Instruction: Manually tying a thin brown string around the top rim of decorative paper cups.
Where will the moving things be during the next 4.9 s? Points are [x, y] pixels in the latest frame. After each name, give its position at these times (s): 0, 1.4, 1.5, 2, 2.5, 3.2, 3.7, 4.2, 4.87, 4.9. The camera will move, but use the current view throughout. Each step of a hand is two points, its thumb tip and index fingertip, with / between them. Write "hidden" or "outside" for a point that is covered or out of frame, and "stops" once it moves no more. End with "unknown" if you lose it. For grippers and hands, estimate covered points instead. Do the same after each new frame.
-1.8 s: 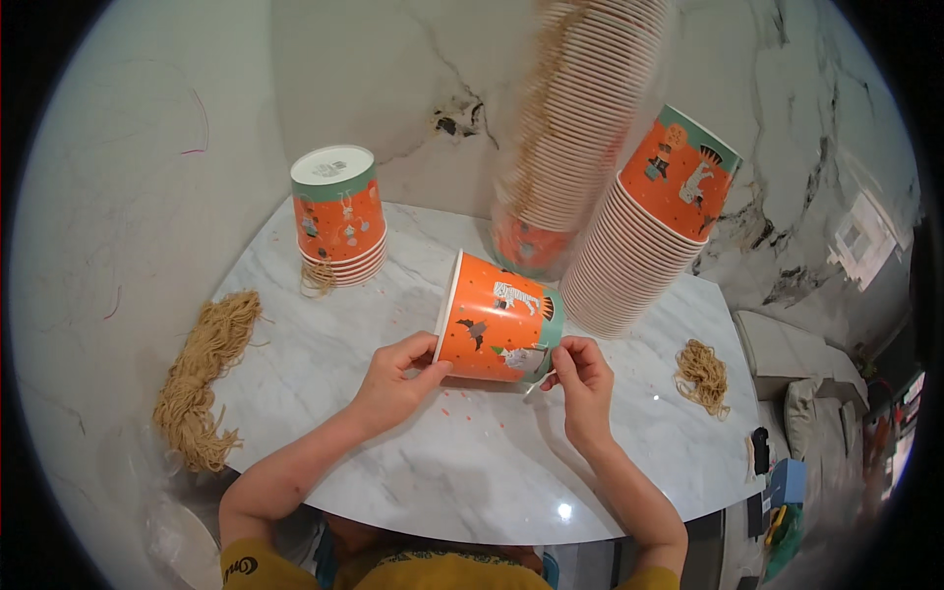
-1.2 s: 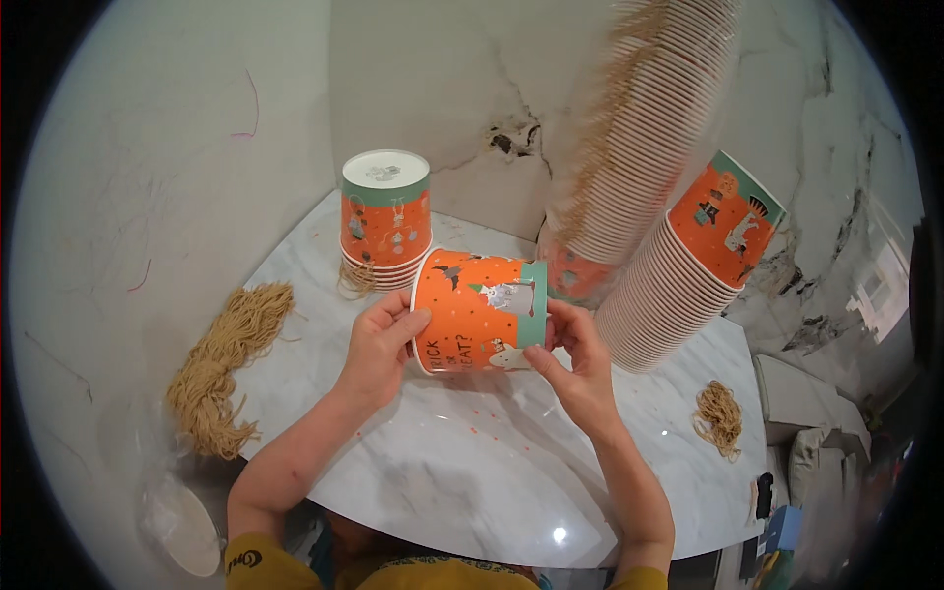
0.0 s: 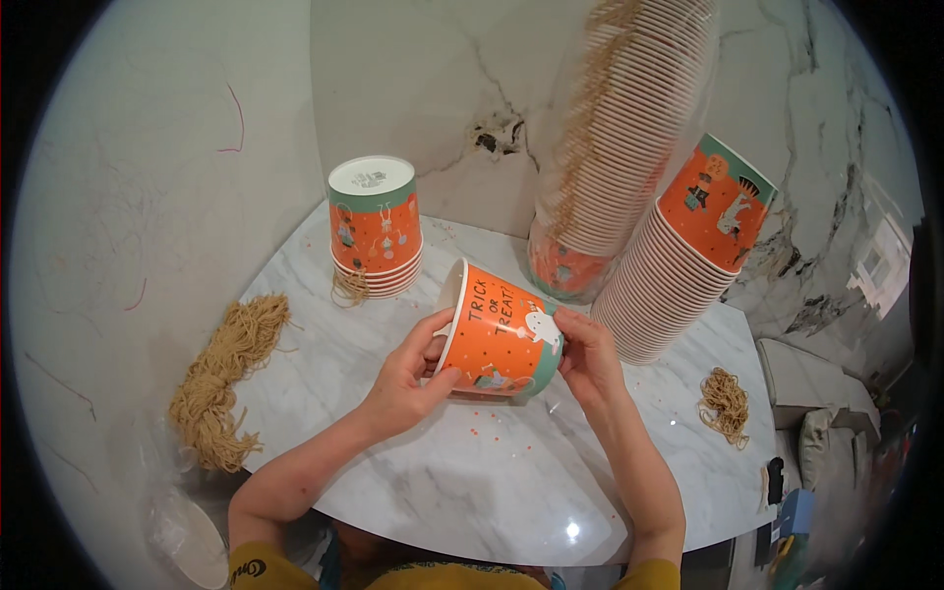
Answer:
orange Halloween paper cup: [499, 333] [499, 325] [496, 324] [480, 330] [486, 325] [494, 326] [497, 324] [566, 341] [599, 328] [601, 327]
left hand: [456, 375]/[454, 311] [452, 363]/[460, 341] [450, 358]/[457, 337] [444, 350]/[447, 326] [450, 368]/[456, 337] [425, 348]/[438, 328] [444, 346]/[458, 326] [548, 377]/[578, 352] [565, 317]/[533, 261] [565, 323]/[531, 265]
right hand: [560, 315]/[550, 309] [563, 304]/[549, 305] [560, 304]/[558, 298] [482, 414]/[515, 295] [499, 398]/[542, 282] [531, 373]/[547, 284] [548, 356]/[568, 268] [590, 386]/[595, 352] [611, 398]/[617, 393] [612, 397]/[618, 392]

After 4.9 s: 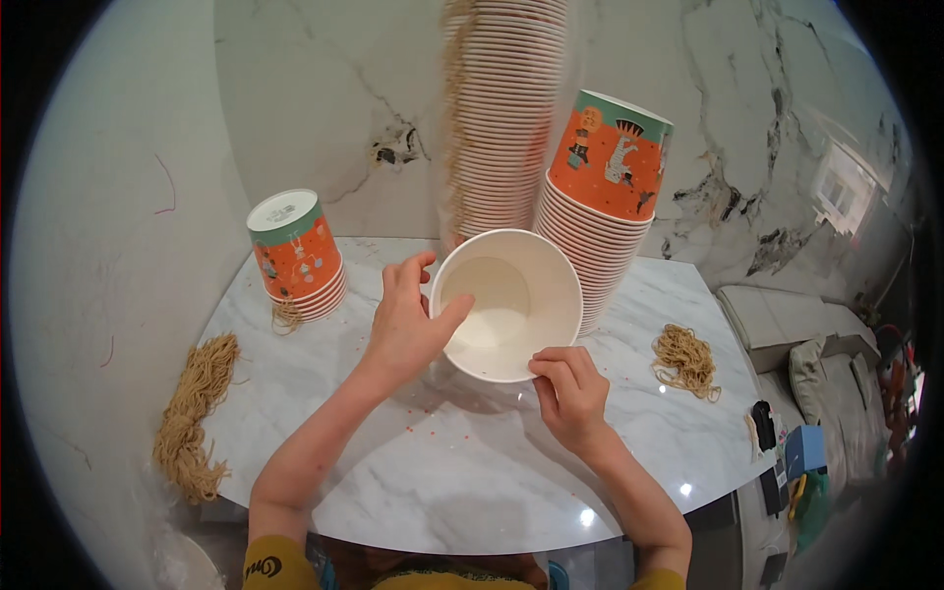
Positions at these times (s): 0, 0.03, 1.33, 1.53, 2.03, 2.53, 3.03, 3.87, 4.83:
orange Halloween paper cup: [506, 307] [508, 306] [494, 325] [509, 315] [508, 308] [497, 313] [521, 297] [495, 319] [503, 318]
left hand: [466, 303]/[430, 257] [469, 308]/[431, 261] [435, 311]/[439, 263] [459, 335]/[437, 262] [434, 328]/[438, 255] [424, 314]/[432, 247] [494, 394]/[517, 352] [415, 341]/[424, 340] [490, 393]/[492, 378]
right hand: [539, 374]/[539, 367] [540, 373]/[541, 367] [527, 403]/[516, 383] [532, 395]/[520, 378] [525, 395]/[512, 376] [538, 374]/[531, 362] [535, 379]/[533, 368] stops

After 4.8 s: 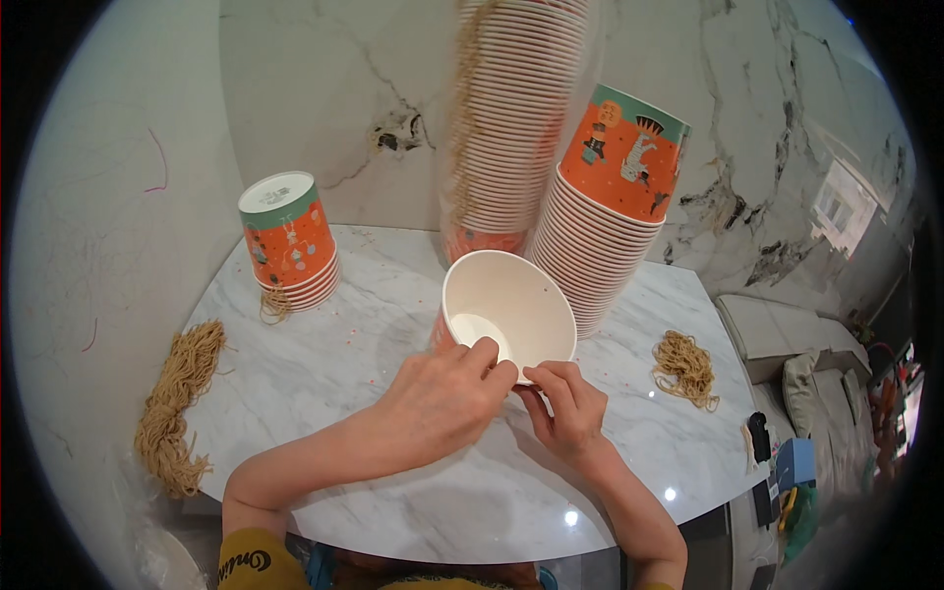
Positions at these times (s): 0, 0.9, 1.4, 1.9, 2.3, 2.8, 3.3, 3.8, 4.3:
orange Halloween paper cup: [506, 317] [503, 321] [508, 329] [516, 317] [506, 316] [479, 312] [476, 304] stops
left hand: [488, 397]/[492, 381] [469, 364]/[452, 347] [449, 361]/[463, 353] [473, 361]/[499, 343] [490, 375]/[508, 359] [472, 361]/[490, 349] [471, 354]/[493, 344] [471, 352]/[487, 340] [503, 380]/[515, 371]
right hand: [528, 386]/[533, 371] [526, 391]/[527, 373] [552, 379]/[546, 354] [546, 371]/[543, 346] [544, 373]/[538, 346] [544, 367]/[546, 342] [668, 368]/[669, 368] [655, 376]/[658, 376] [555, 378]/[562, 374]

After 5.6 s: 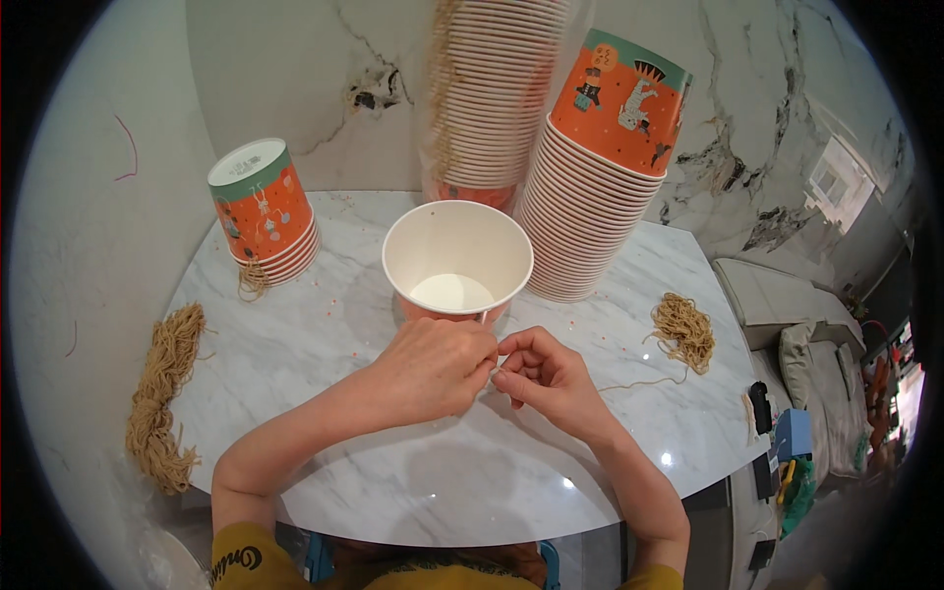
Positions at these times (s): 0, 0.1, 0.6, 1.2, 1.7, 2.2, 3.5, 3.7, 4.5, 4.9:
orange Halloween paper cup: [457, 270] [457, 270] [457, 270] [456, 264] [450, 267] [450, 268] [454, 286] [452, 286] [454, 275] [477, 266]
thin brown string: [608, 388] [603, 388] [604, 386] [595, 385] [593, 383] [591, 383] [592, 387] [594, 387] [583, 390] [501, 342]
left hand: [483, 368]/[476, 365] [481, 366]/[474, 363] [475, 331]/[467, 327] [465, 317]/[481, 302] [482, 326]/[483, 312] [480, 332]/[485, 317] [481, 329]/[475, 334] [481, 317]/[474, 320] [447, 331]/[451, 321] [434, 299]/[439, 296]
right hand: [499, 377]/[498, 354] [498, 372]/[498, 357] [511, 354]/[516, 354] [505, 322]/[507, 327] [503, 323]/[503, 326] [499, 323]/[501, 328] [495, 336]/[493, 342] [498, 333]/[493, 343] [506, 343]/[518, 287] [521, 333]/[539, 301]

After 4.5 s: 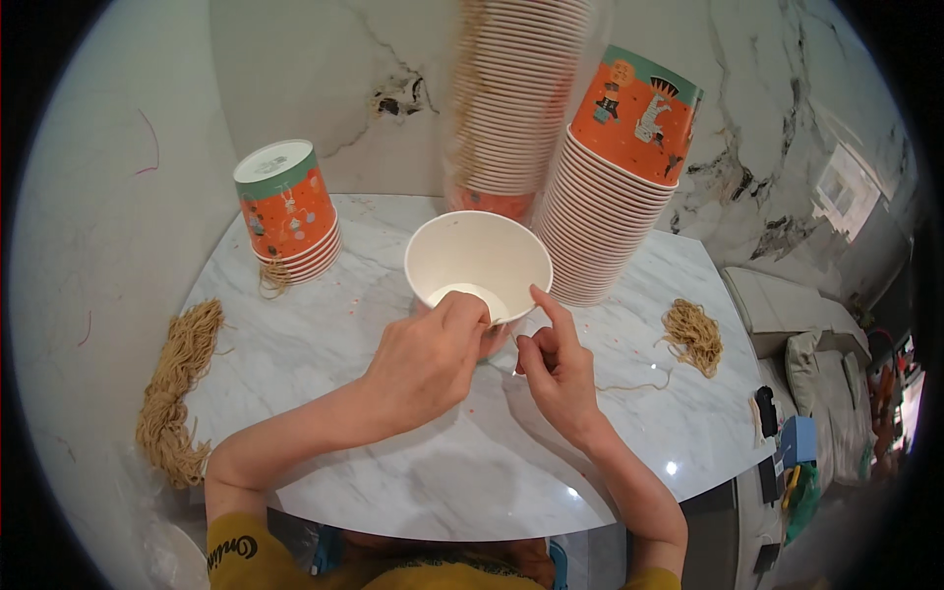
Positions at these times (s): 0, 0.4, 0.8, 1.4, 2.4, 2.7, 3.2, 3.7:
orange Halloween paper cup: [478, 277] [499, 269] [503, 262] stops
thin brown string: [599, 388] [522, 342] [493, 355] [489, 347] [488, 357] [488, 336] [491, 340] [493, 342]
left hand: [473, 329]/[476, 320] [459, 299]/[464, 297] [460, 310]/[459, 306] [458, 329]/[456, 328] [496, 329]/[495, 323] [481, 313]/[478, 316] stops
right hand: [525, 344]/[538, 290] [539, 334]/[556, 304] [495, 362]/[481, 359] [482, 337]/[472, 321] [485, 339]/[482, 340] [501, 332]/[502, 332] [504, 339]/[501, 323] [496, 331]/[497, 322]

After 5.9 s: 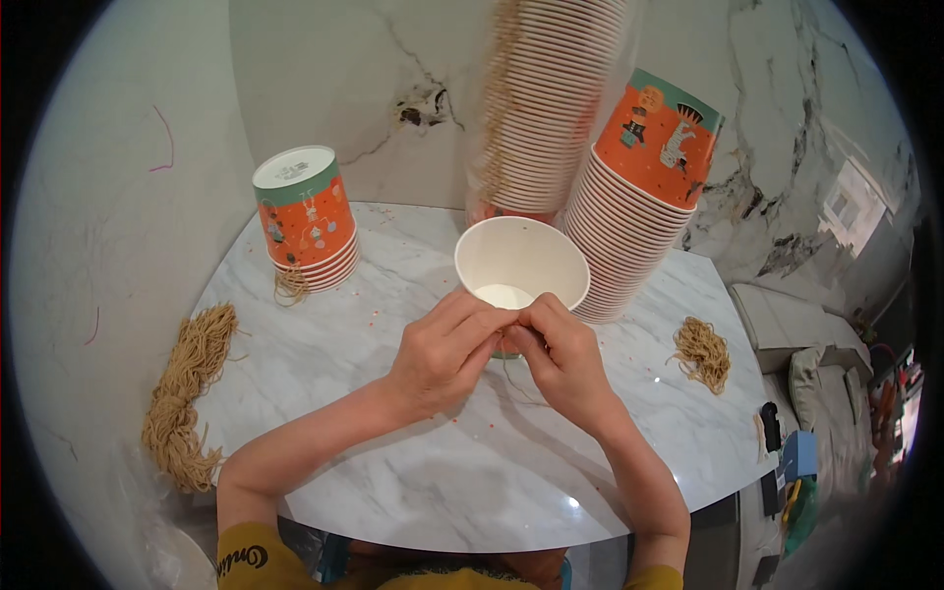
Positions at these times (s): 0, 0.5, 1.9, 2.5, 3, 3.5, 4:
orange Halloween paper cup: [521, 274] [494, 272] stops
left hand: [491, 329]/[504, 307] [487, 336]/[491, 331] [499, 347]/[508, 349] [503, 346]/[509, 349] [502, 343]/[505, 342] [508, 336]/[508, 342] [497, 329]/[498, 338]
right hand: [511, 332]/[513, 326] [512, 334]/[515, 331] [512, 358]/[516, 344] [523, 354]/[519, 345] [523, 360]/[518, 357] [516, 369]/[513, 361] [519, 369]/[511, 362]

